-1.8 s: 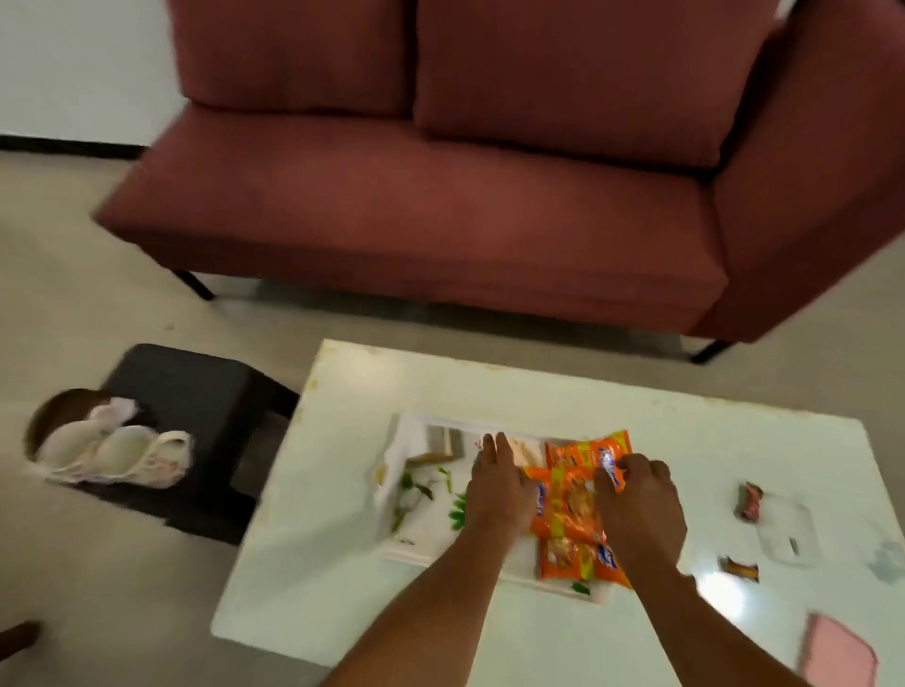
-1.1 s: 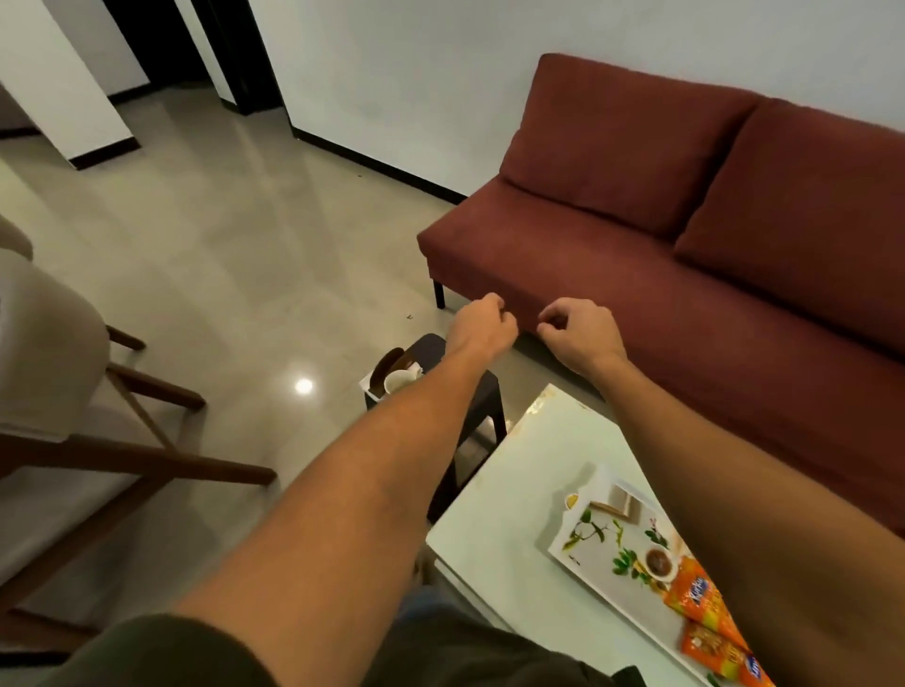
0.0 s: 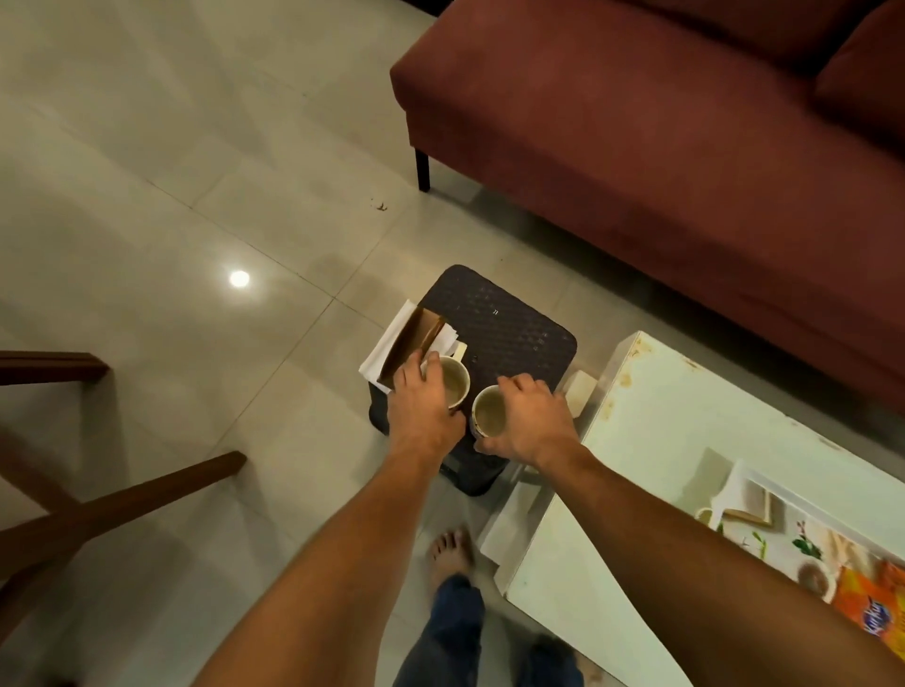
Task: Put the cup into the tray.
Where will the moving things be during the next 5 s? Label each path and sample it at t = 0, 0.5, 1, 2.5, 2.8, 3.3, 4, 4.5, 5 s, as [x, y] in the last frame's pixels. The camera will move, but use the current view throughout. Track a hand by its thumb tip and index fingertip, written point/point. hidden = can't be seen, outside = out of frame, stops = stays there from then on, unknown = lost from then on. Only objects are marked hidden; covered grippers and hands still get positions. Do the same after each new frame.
white floral mug: [450, 381] [450, 381] [557, 417] [869, 664] [874, 665] [877, 669] [886, 669] stops
white floral mug: [491, 411] [486, 411] [640, 436] [852, 553] [853, 551] [848, 552] [865, 558] [889, 568] [858, 554]
left hand: [464, 413]/[434, 352] [470, 402]/[434, 347] [573, 443]/[550, 379] [837, 681]/[901, 644] [833, 672]/outside [834, 668]/[904, 638] outside/[896, 626] outside/[898, 534] [894, 597]/[886, 526]
right hand: [474, 445]/[499, 380] [481, 442]/[501, 379] [627, 468]/[663, 415] [864, 588]/[886, 531] [863, 585]/[886, 530] [857, 586]/[884, 531] [881, 593]/[899, 544] outside outside

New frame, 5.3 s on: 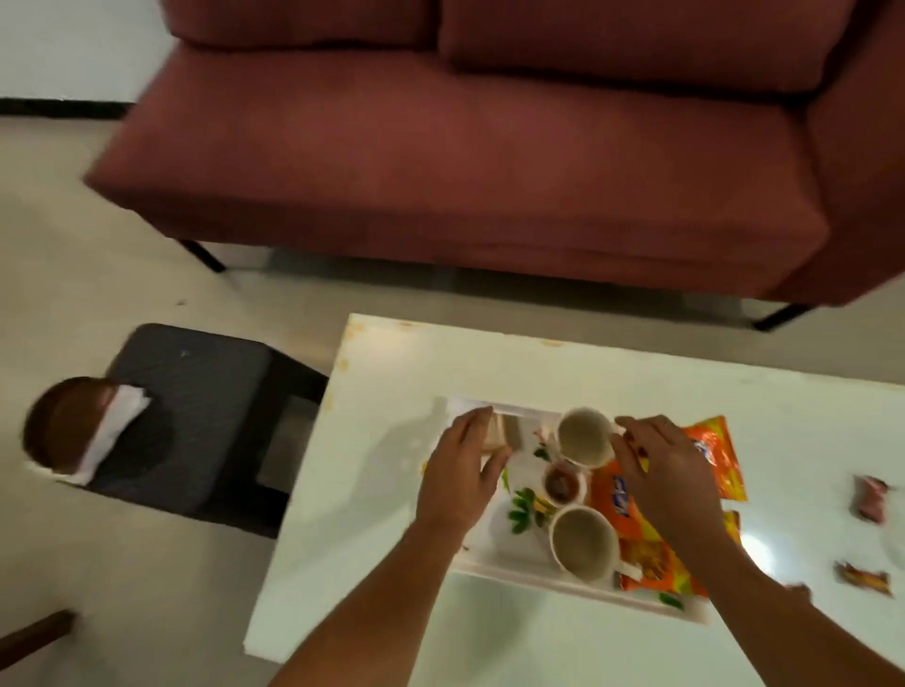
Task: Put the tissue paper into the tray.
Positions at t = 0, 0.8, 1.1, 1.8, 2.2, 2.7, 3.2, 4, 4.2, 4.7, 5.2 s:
brown wooden napkin holder: [68, 421] outside outside [13, 407] [246, 402] [469, 473] [481, 488] hidden hidden hidden hidden
stack of white tissues: [107, 429] [107, 429] [107, 429] [107, 429] [107, 429] [107, 429] [107, 429] [107, 429] [107, 429] [94, 421] [79, 419]
left hand: [506, 443]/[486, 405] [12, 427]/[10, 416] outside [26, 387]/[37, 387] [255, 379]/[263, 376] [461, 460]/[463, 456] [474, 473]/[474, 469] [60, 424]/[60, 414] [28, 433]/[16, 425] [75, 422]/[78, 422] [57, 423]/[59, 424]
right hand: [622, 440]/[625, 424] [115, 411]/[120, 407] [25, 401]/[46, 410] [63, 386]/[60, 411] [293, 383]/[297, 397] [496, 460]/[495, 474] [501, 477]/[501, 487] [124, 435]/[120, 434] [87, 440]/[84, 444] [82, 424]/[121, 424] [83, 427]/[91, 430]

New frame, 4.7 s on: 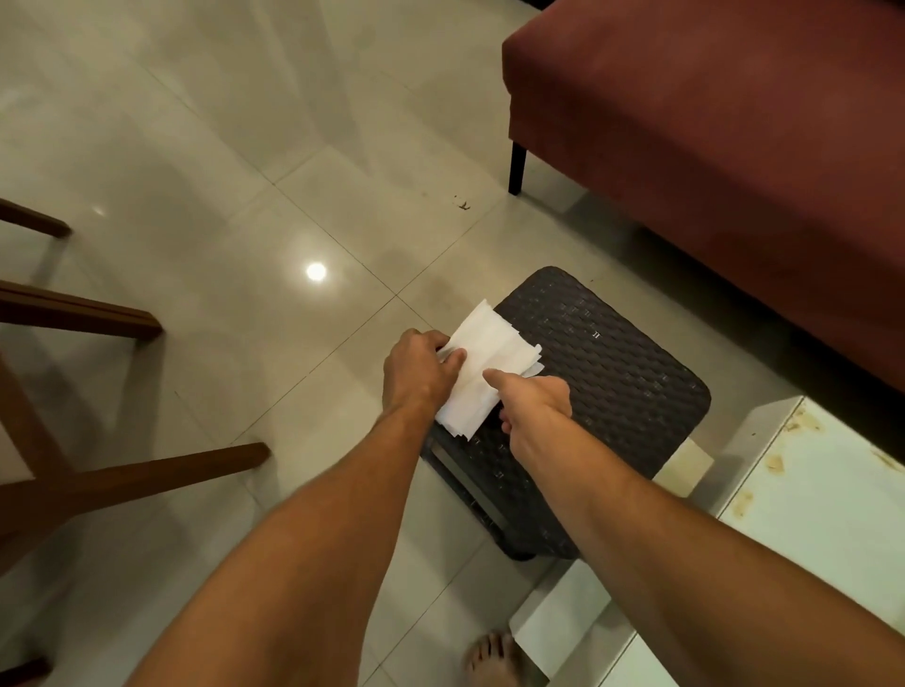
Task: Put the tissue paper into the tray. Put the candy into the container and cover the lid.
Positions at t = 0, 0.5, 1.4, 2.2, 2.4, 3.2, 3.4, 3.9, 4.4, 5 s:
stack of white tissues: [484, 364] [493, 366] outside outside outside outside outside stops
left hand: [458, 349]/[448, 343] [465, 353]/[454, 349] outside outside outside outside outside outside outside outside
right hand: [484, 368]/[509, 385] [496, 379]/[500, 387] outside outside outside outside outside outside outside outside

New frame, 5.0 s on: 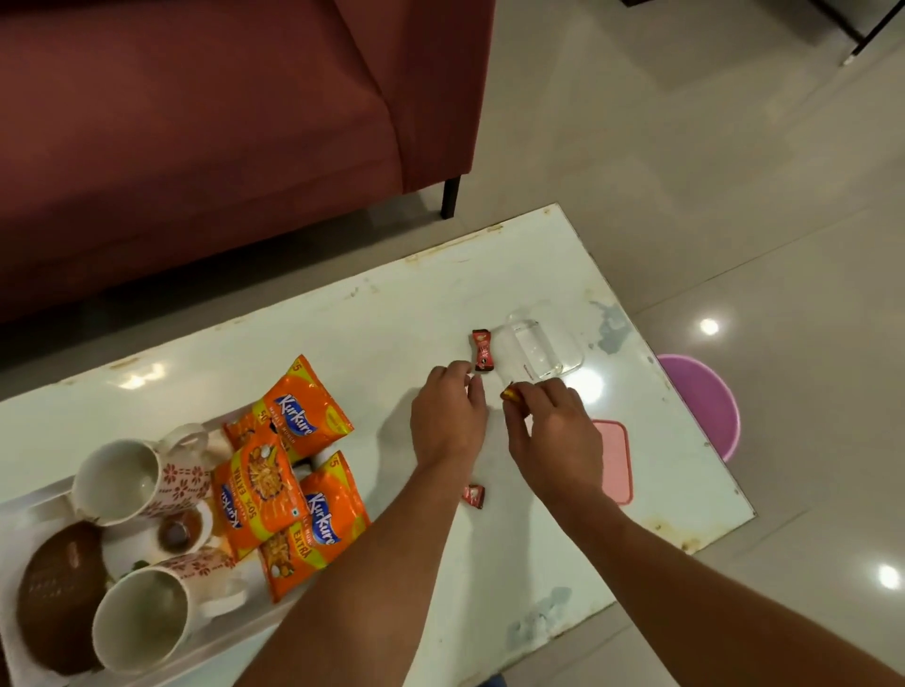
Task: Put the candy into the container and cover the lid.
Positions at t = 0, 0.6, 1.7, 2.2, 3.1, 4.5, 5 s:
gold-wrapped candy: [512, 394] [547, 353] hidden [556, 356] hidden hidden hidden
red-wrapped candy: [482, 350] [486, 328] hidden [539, 336] hidden hidden hidden
red-wrapped candy: [474, 494] [474, 494] [539, 338] [542, 355] hidden hidden hidden
clear plastic container: [536, 348] [536, 348] [536, 348] [533, 349] [528, 337] [531, 361] [425, 432]
pink container lid: [614, 460] [614, 460] [614, 460] [592, 441] [555, 316] [533, 344] [420, 421]
left hand: [474, 373]/[467, 362] [499, 336]/[482, 326] [455, 351]/[453, 342] [499, 355]/[500, 345] [506, 284]/[523, 301] [497, 314]/[495, 310] [385, 382]/[388, 382]
right hand: [514, 402]/[518, 395] [565, 357]/[565, 347] [535, 349]/[548, 339] [571, 434]/[625, 425] [531, 345]/[588, 319] [513, 372]/[563, 345] [390, 456]/[445, 422]

